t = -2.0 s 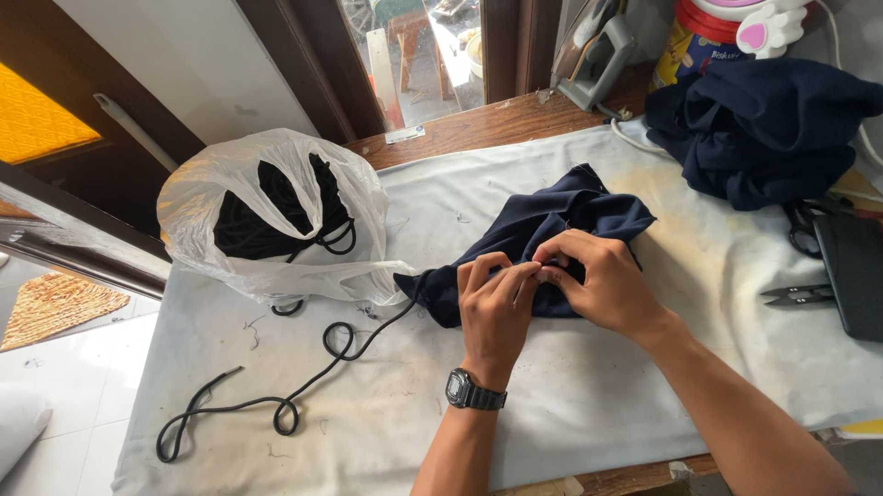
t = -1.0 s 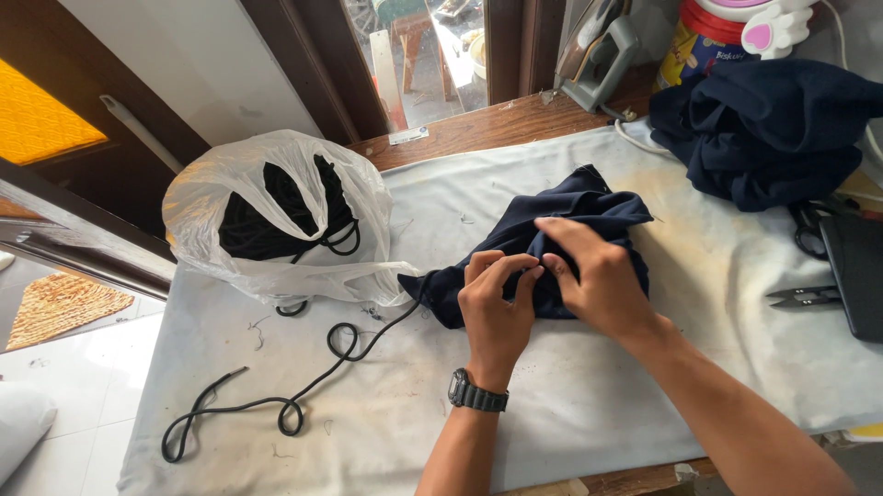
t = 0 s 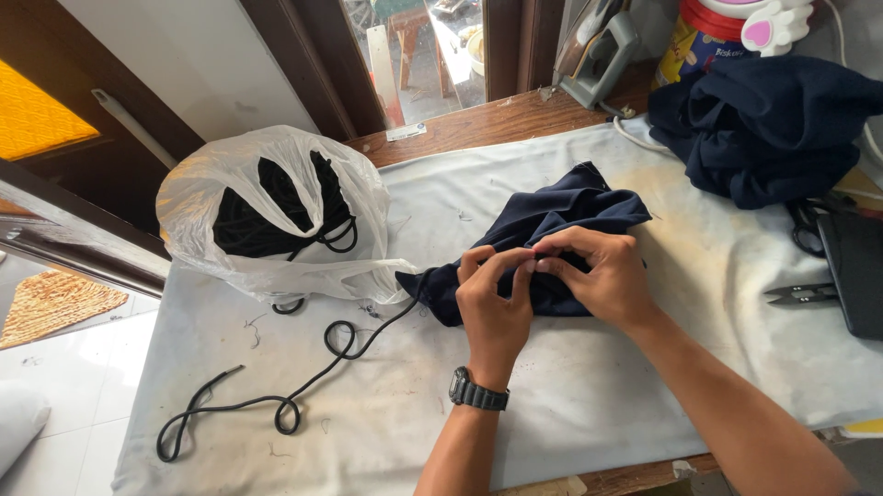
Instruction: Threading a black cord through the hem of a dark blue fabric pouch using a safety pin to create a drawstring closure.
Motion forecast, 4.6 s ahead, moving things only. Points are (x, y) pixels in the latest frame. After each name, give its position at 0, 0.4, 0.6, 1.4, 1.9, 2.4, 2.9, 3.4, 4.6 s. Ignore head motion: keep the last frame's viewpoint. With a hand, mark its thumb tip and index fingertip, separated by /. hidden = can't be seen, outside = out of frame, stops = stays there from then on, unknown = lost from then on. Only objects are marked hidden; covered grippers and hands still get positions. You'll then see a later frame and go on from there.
left hand: (528, 263)/(532, 253) (523, 263)/(524, 250) (523, 263)/(525, 250) (540, 262)/(538, 252) (535, 266)/(542, 244) (535, 267)/(540, 257) (536, 268)/(538, 235) (535, 267)/(539, 254) (533, 267)/(532, 263)

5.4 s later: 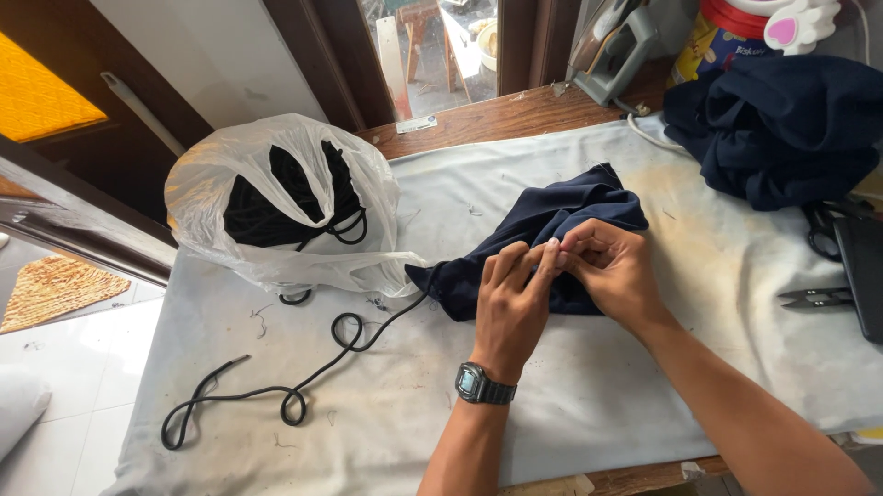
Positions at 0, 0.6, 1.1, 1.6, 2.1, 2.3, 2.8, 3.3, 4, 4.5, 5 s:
dark blue fabric pouch: (546, 230) (544, 232) (544, 237) (548, 237) (549, 238) (550, 237) (552, 244) (559, 254) (532, 259) stops
black smartphone: (864, 277) (864, 277) (864, 277) (864, 277) (864, 277) (864, 277) (864, 277) (864, 277) outside outside outside
left hand: (555, 262)/(562, 243) (546, 261)/(542, 265) (551, 263)/(549, 266) (555, 264)/(557, 267) (558, 269)/(565, 278) (560, 271)/(567, 276) (556, 265)/(542, 277) (541, 272)/(544, 270) (459, 242)/(460, 247) (464, 242)/(460, 247) (468, 241)/(460, 244)
right hand: (550, 255)/(555, 246) (550, 252)/(541, 236) (569, 236)/(566, 204) (556, 251)/(550, 256) (558, 257)/(575, 291) (558, 259)/(584, 290) (608, 215)/(629, 252) (670, 234)/(672, 228) (853, 272)/outside outside outside

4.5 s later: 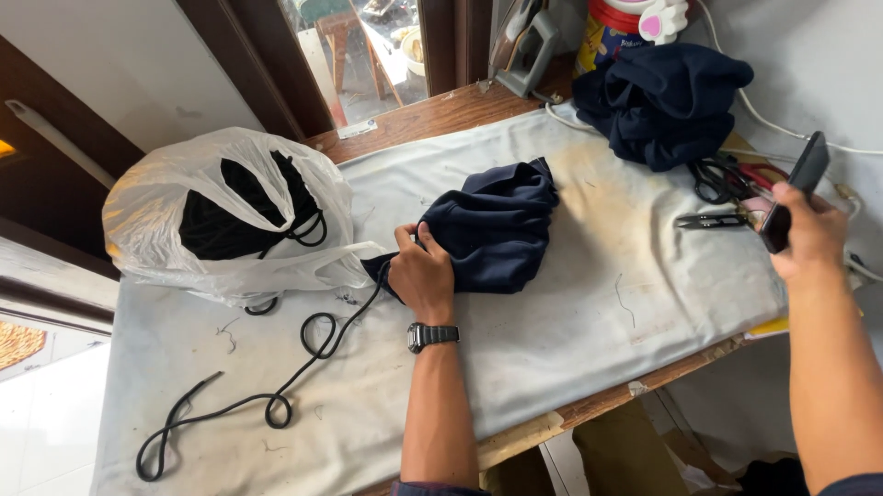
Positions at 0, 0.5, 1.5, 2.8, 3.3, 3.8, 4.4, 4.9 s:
black smartphone: (796, 190) (760, 181) (767, 183) (775, 183) (782, 186) (773, 180) (743, 195) (737, 195)
left hand: (420, 228)/(416, 234) (423, 227)/(416, 232) (447, 224)/(451, 242) (476, 226)/(473, 243) (478, 226)/(473, 244) (478, 226)/(472, 243) (438, 227)/(445, 213) (448, 223)/(447, 227)
right hand: (774, 188)/(784, 197) (780, 209)/(768, 166) (778, 206)/(775, 160) (762, 212)/(785, 163) (766, 199)/(787, 171) (775, 203)/(782, 157) (792, 182)/(727, 181) (792, 177)/(725, 176)

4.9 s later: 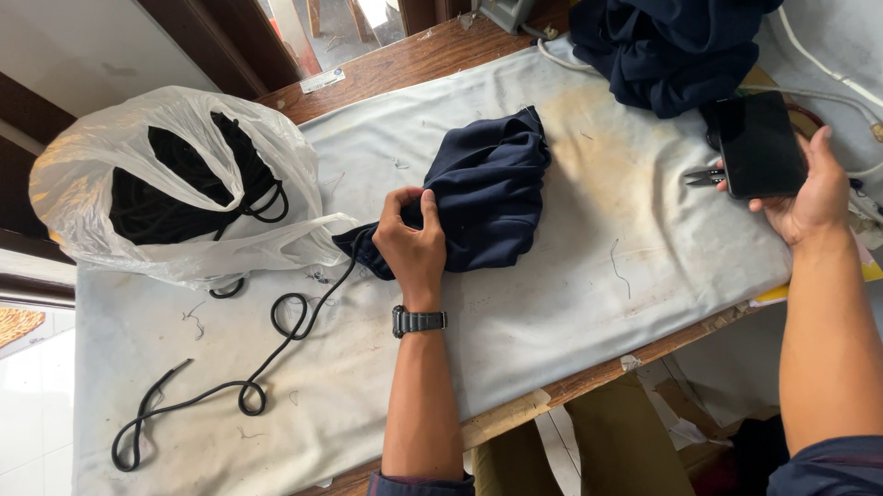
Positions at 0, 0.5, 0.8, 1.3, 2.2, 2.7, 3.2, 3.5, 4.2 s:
black smartphone: (759, 145) (751, 142) (756, 138) (792, 125) (782, 128) stops
left hand: (424, 192)/(423, 196) (417, 194)/(416, 182) (414, 194)/(422, 192) (416, 192)/(422, 192) (427, 192)/(429, 190) (424, 187)/(431, 183) (443, 197)/(443, 183) stops
right hand: (826, 121)/(746, 121) (817, 119)/(744, 119) (814, 126)/(745, 116) (856, 110)/(772, 114) (798, 139)/(848, 130) (459, 203)/(451, 182) (455, 193)/(446, 171) (451, 197)/(442, 175) (453, 204)/(455, 192)

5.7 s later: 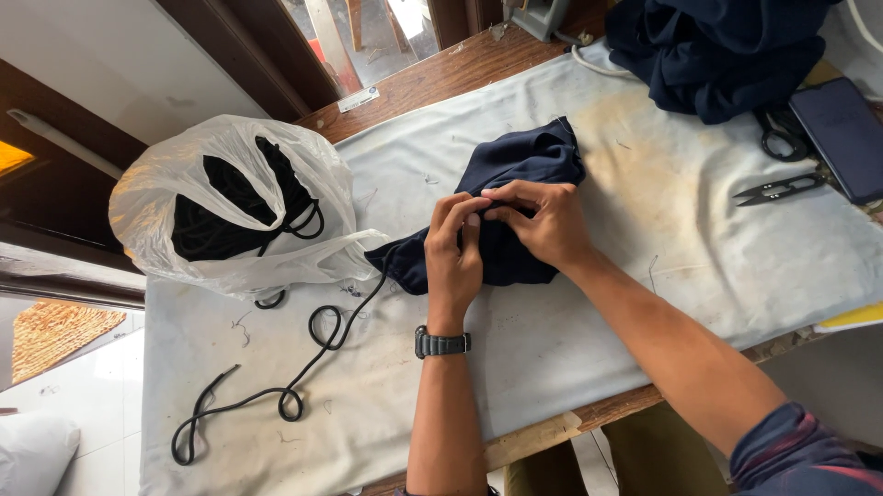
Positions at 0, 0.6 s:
left hand: (470, 213)/(487, 200) (495, 218)/(493, 204)

